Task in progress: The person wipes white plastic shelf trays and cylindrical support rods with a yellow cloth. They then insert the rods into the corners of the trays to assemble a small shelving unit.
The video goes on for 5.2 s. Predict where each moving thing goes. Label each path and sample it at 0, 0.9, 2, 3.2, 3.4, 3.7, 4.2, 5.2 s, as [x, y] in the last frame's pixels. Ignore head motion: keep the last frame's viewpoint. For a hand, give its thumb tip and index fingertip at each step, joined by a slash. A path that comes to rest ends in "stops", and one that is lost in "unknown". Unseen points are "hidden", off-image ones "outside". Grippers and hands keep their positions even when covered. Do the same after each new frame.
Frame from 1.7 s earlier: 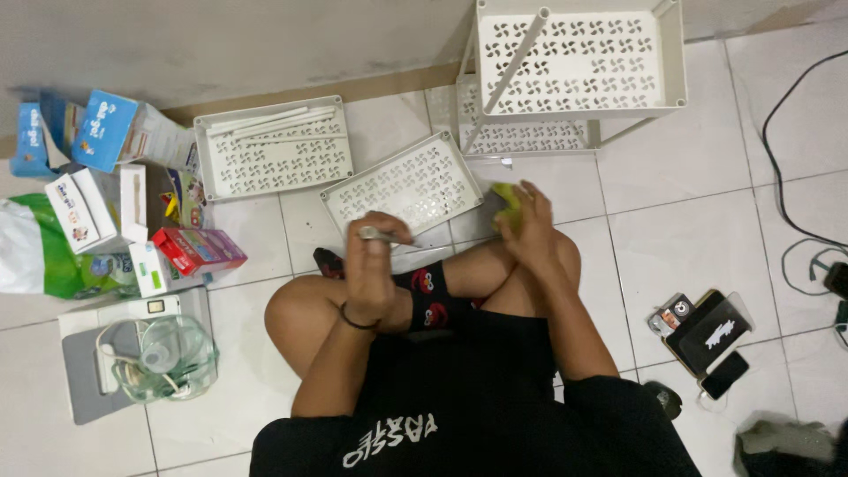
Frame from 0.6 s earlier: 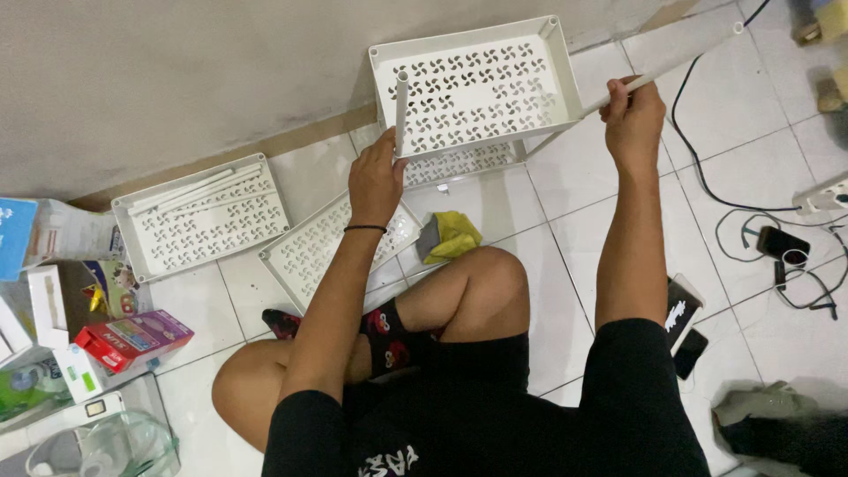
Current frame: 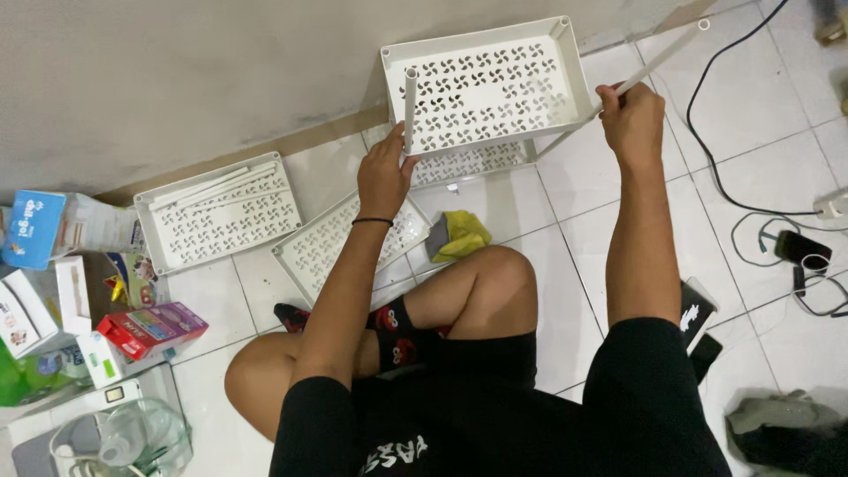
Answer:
yellow and grey cloth: [457, 236] [457, 236] [446, 236] [404, 287] [394, 286] [415, 262] [394, 265] [419, 256]
white plastic rod: [647, 70] [589, 118] stops
white plastic rod: hidden hidden [300, 257] [376, 272] [381, 277] [408, 265] [407, 244] [403, 281]
white plastic shelving unit: [485, 93] [461, 107] stops
left hand: [415, 159]/[403, 137] [225, 230]/[224, 221] [314, 272]/[312, 257] [356, 289]/[361, 285] [360, 296]/[359, 289] [367, 315]/[370, 308] [376, 317]/[372, 309] [365, 328]/[388, 339]
right hand: [601, 93]/[608, 101] [426, 217]/[426, 211] [434, 213]/[437, 220] [398, 288]/[389, 271] [380, 295]/[384, 270] [428, 254]/[421, 244] [408, 261]/[392, 258] [436, 236]/[414, 225]

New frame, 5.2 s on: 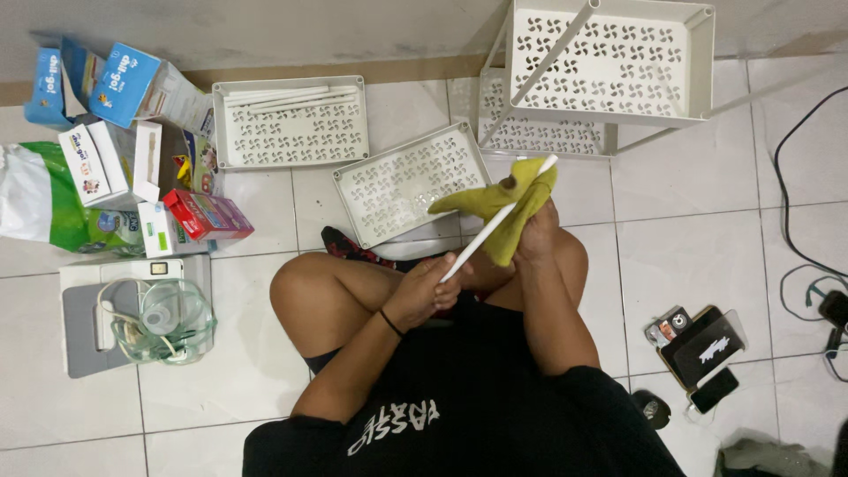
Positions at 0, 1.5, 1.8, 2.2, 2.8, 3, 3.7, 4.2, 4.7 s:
yellow and grey cloth: [507, 205] [423, 233] [443, 215] [575, 196] [578, 181] stops
white plastic rod: [498, 220] [401, 236] [372, 255] [309, 232] [462, 212] [604, 153] outside outside outside
white plastic shelving unit: [608, 62] [608, 62] [608, 62] [608, 62] [608, 62] [608, 62] [626, 55] [626, 77] [630, 84]
left hand: [451, 257]/[469, 272] [361, 230]/[386, 233] [302, 278]/[332, 265] [260, 241]/[276, 222] [456, 207]/[456, 187] [486, 188]/[475, 143] [543, 121]/[534, 109] [550, 163]/[541, 148] [530, 61]/[521, 26]
right hand: [543, 183]/[522, 169] [416, 242]/[425, 237] [450, 245]/[459, 242] [591, 195]/[592, 202] [476, 244]/[472, 222] [540, 189]/[543, 174] outside [536, 15]/[545, 5] [534, 21]/[544, 15]

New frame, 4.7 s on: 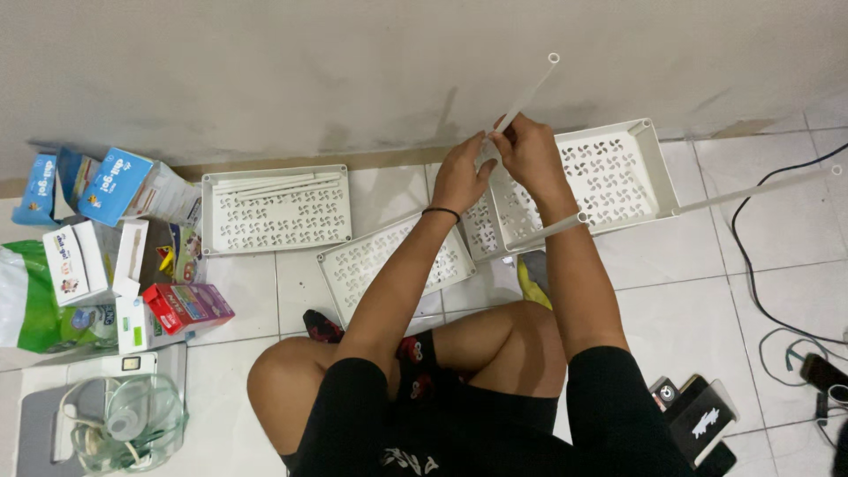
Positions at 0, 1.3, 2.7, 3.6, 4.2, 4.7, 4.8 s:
yellow and grey cloth: [533, 278] [533, 278] [546, 270] [431, 314] [451, 321] stops
white plastic rod: [522, 99] [510, 118] [507, 139] stops
white plastic rod: hidden hidden [293, 215] [444, 294] [444, 303] stops
left hand: [493, 163]/[483, 135] [488, 156]/[485, 137] [324, 201]/[321, 198] [446, 316]/[448, 306] [443, 321]/[446, 313] [454, 321]/[452, 317] [452, 321]/[449, 319]
right hand: [492, 135]/[500, 129] [457, 61]/[465, 56] [563, 257]/[572, 257] [495, 315]/[475, 307] [472, 317]/[464, 315] [460, 341]/[453, 322] [462, 330]/[454, 315]

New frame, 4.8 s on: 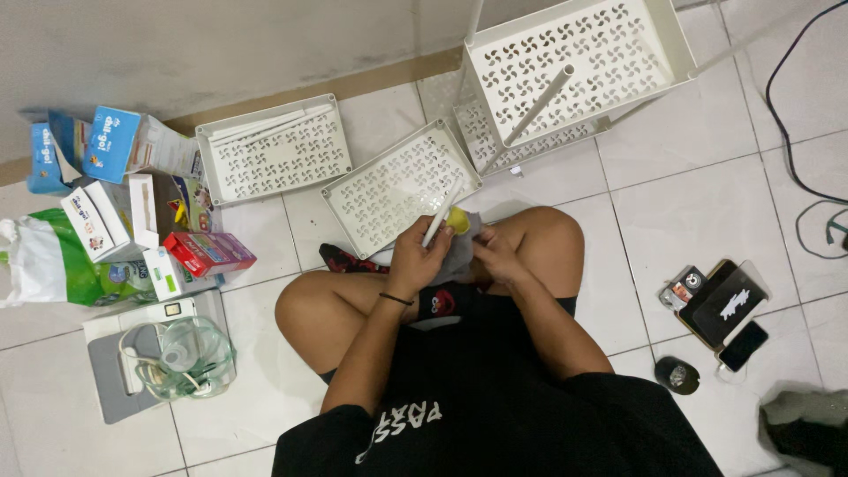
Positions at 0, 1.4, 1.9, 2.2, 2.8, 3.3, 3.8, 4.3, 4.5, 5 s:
yellow and grey cloth: [458, 242] [480, 213] [469, 212] [481, 205] [472, 200] [438, 231] [441, 212] [447, 211] [426, 227] [416, 225]
white plastic rod: [441, 215] [488, 210] [479, 216] [471, 240] [470, 228] [461, 204] [451, 192] [460, 242] [438, 246] [407, 243]
left hand: [448, 231]/[445, 229] [450, 247]/[450, 240] [445, 266]/[447, 254] [434, 272]/[448, 292] [442, 274]/[439, 265] [430, 261]/[447, 269] [430, 254]/[427, 263] [391, 258]/[389, 242] [383, 238]/[380, 220] [407, 238]/[401, 229]
right hand: [464, 243]/[456, 229] [511, 203]/[499, 195] [505, 184]/[484, 191] [514, 182]/[492, 195] [520, 172]/[493, 167] [469, 219]/[449, 222] [456, 204]/[442, 208] [489, 180]/[473, 172] [436, 231]/[429, 240] [422, 238]/[411, 224]

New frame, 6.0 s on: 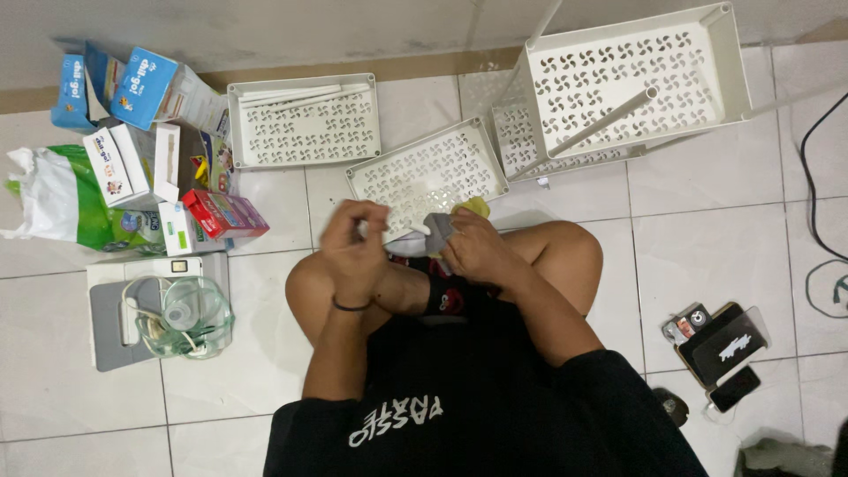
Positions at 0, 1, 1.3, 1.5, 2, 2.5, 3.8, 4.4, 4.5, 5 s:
yellow and grey cloth: [443, 229] [454, 229] [436, 234] [441, 237] [430, 263] [444, 293] [436, 283] [598, 220] [598, 207] [587, 209]
white plastic rod: [413, 224] [441, 215] [406, 223] [383, 215] [415, 232] [318, 214] [409, 250] [344, 229] [386, 212] [534, 253]
left hand: [383, 210]/[383, 209] [362, 209]/[360, 187] [400, 218]/[398, 214] [356, 196]/[347, 201] [405, 223]/[416, 216] [240, 186]/[256, 173] [372, 223]/[400, 242] [300, 221]/[322, 213] [364, 202]/[371, 190] [530, 258]/[537, 238]
right hand: [442, 248]/[445, 243] [466, 246]/[456, 235] [445, 251]/[451, 247] [448, 251]/[451, 247] [433, 257]/[429, 257] [446, 282]/[439, 287] [448, 274]/[446, 280] [638, 219]/[625, 225] [620, 225]/[627, 224] [505, 260]/[499, 246]

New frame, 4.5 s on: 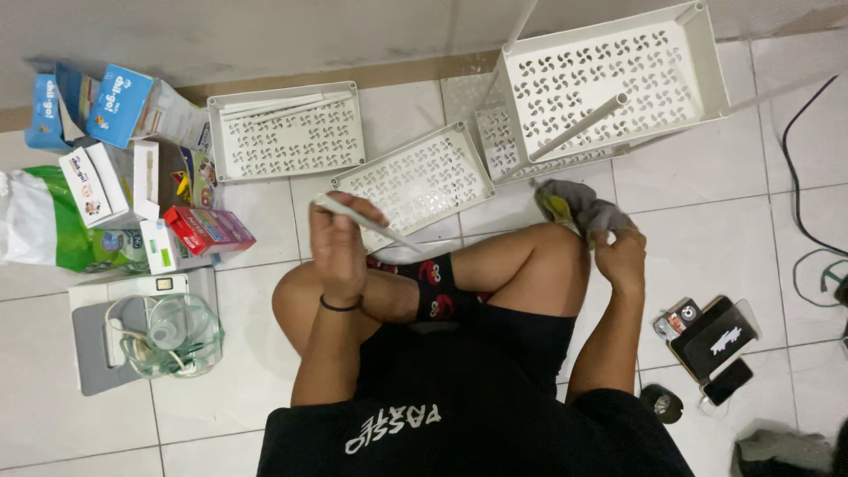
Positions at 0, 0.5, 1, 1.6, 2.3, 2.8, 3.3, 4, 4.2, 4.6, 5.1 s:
white plastic rod: [368, 224] [519, 258] [599, 237] [591, 229] [568, 208] [547, 180] [485, 233] [717, 113] [668, 72] [650, 44] [656, 25]
white perforated tray: [413, 184] [413, 184] [412, 188] [410, 206] [304, 130] [307, 139] stops
white plastic shelving unit: [612, 82] [612, 82] [612, 82] [612, 82] [612, 82] [604, 83] [519, 146] [477, 147] [481, 144] [480, 143] hidden
left hand: [345, 215]/[352, 203] [514, 263]/[520, 243] [401, 240]/[401, 234] [377, 245]/[384, 240] [281, 177]/[286, 175] [362, 196]/[346, 162] [435, 214]/[429, 191] [487, 202]/[474, 174] [505, 179]/[490, 117] [511, 180]/[485, 117] unknown
right hand: [603, 226]/[610, 225] [492, 266]/[485, 252] [576, 227]/[574, 220] [570, 221]/[567, 214] [549, 200]/[545, 190] [533, 174]/[539, 151] [470, 235]/[464, 212] [701, 102]/[746, 83] [649, 67]/[672, 54] [623, 46]/[646, 40] [631, 31]/[646, 26]

